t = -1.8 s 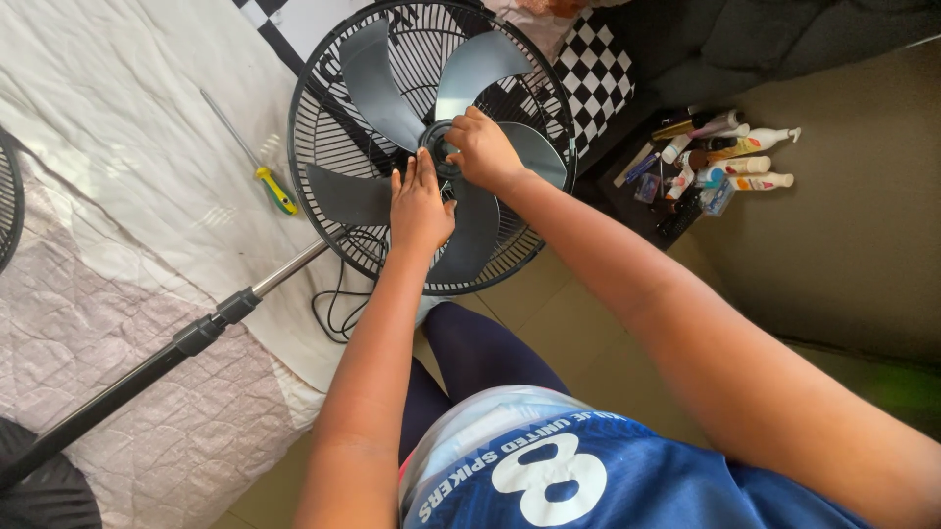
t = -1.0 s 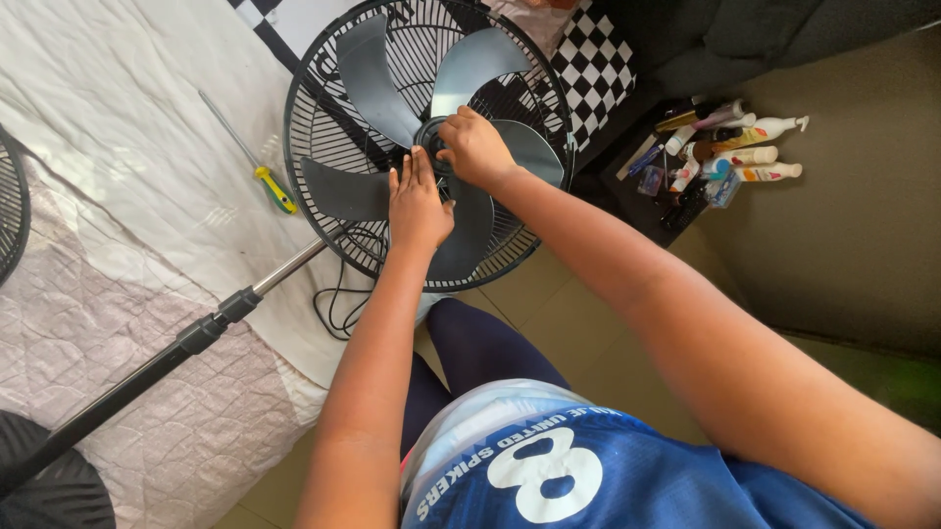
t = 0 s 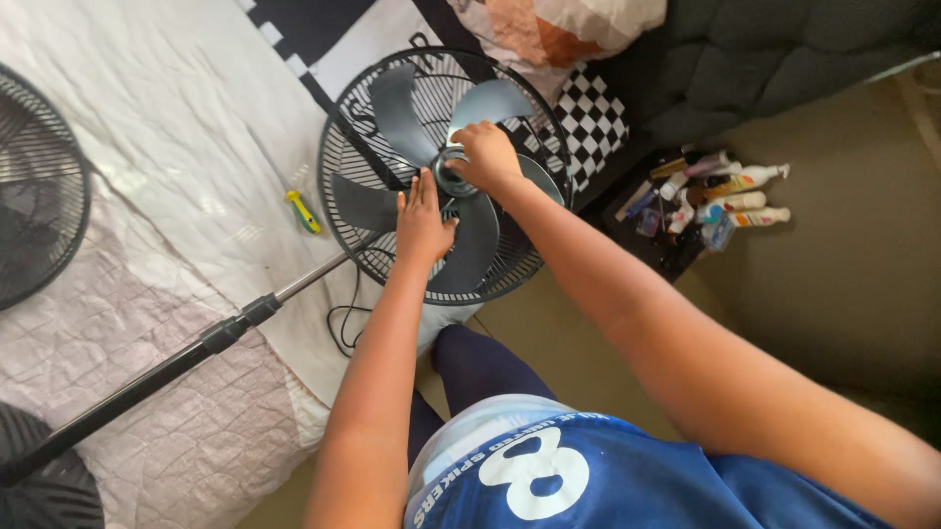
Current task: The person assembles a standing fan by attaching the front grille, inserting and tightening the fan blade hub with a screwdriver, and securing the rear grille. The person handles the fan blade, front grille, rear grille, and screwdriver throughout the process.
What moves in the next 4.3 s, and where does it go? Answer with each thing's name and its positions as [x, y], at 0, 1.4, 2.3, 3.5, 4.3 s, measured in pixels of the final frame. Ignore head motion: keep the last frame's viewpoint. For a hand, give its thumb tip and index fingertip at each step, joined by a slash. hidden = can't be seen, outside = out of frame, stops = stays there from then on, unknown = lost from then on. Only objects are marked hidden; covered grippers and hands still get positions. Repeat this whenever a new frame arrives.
black front grille with yellow AVA badge: [26, 188] [4, 204] [318, 35] [512, 141] [506, 141]
round black blade hub cap: [454, 168] [484, 137] [484, 137] hidden hidden
black standing fan body: [262, 309] [276, 290] [276, 290] [276, 290] [285, 295]
left hand: [455, 219]/[423, 168] [102, 315]/[127, 266] [363, 200]/[377, 203] [386, 154]/[356, 153] [385, 155]/[361, 160]
right hand: [451, 165]/[455, 143] [158, 218]/[161, 207] [446, 178]/[436, 136] [579, 177]/[585, 173] [566, 183]/[575, 185]

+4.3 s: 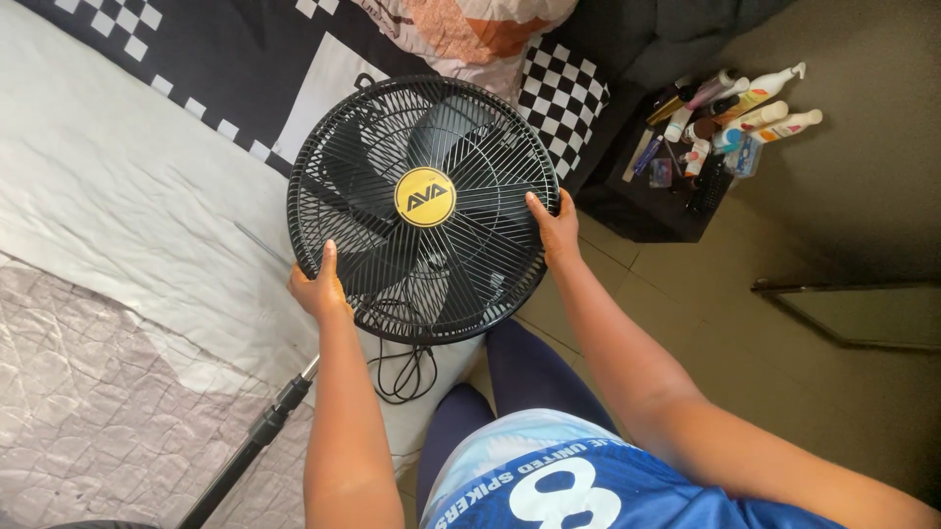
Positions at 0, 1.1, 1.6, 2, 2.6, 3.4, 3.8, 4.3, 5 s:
black front grille with yellow AVA badge: [425, 197] [435, 196] [434, 187] [435, 193] [439, 188] [425, 175] [417, 185] [419, 195] [423, 191]
black standing fan body: [294, 392] [258, 423] [286, 380] [273, 400] [271, 398] [287, 363] [282, 373] [281, 380] [279, 382]
left hand: [329, 241]/[314, 249] [339, 220]/[319, 231] [342, 246]/[322, 255] [331, 229]/[308, 234] [339, 222]/[311, 232] [340, 246]/[306, 248] [319, 240]/[293, 245] stops
right hand: [530, 195]/[548, 186] [536, 223]/[551, 217] [533, 188]/[552, 179] [536, 219]/[553, 215] [538, 222]/[543, 220] [520, 180]/[552, 148] [513, 210]/[545, 181] [518, 237]/[552, 213] [532, 197]/[548, 200]

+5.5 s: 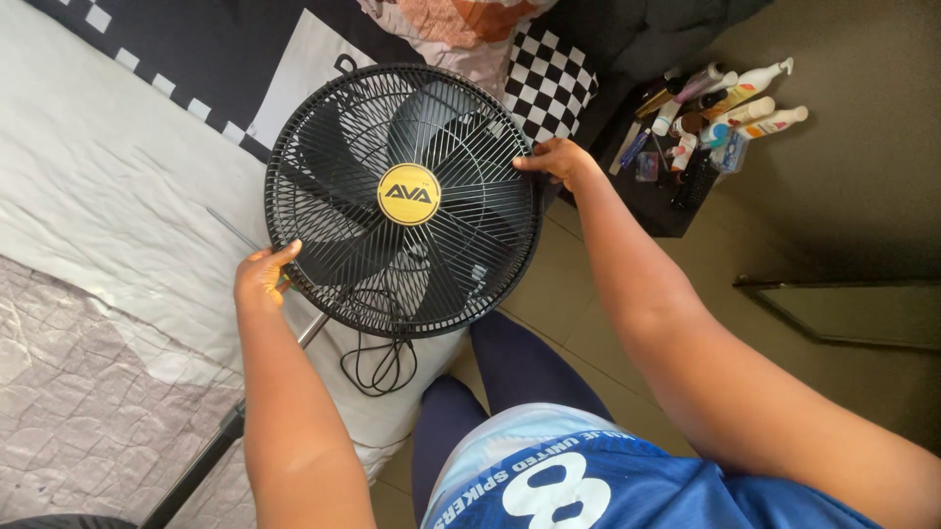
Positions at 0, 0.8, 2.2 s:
black front grille with yellow AVA badge: [409, 194] [412, 214] [395, 174]
black standing fan body: [235, 419] [250, 381] [277, 366]
left hand: [296, 239]/[292, 245] [306, 206]/[295, 204] [351, 287]/[311, 286]
right hand: [517, 153]/[538, 149] [438, 112]/[460, 90] [498, 200]/[539, 175]

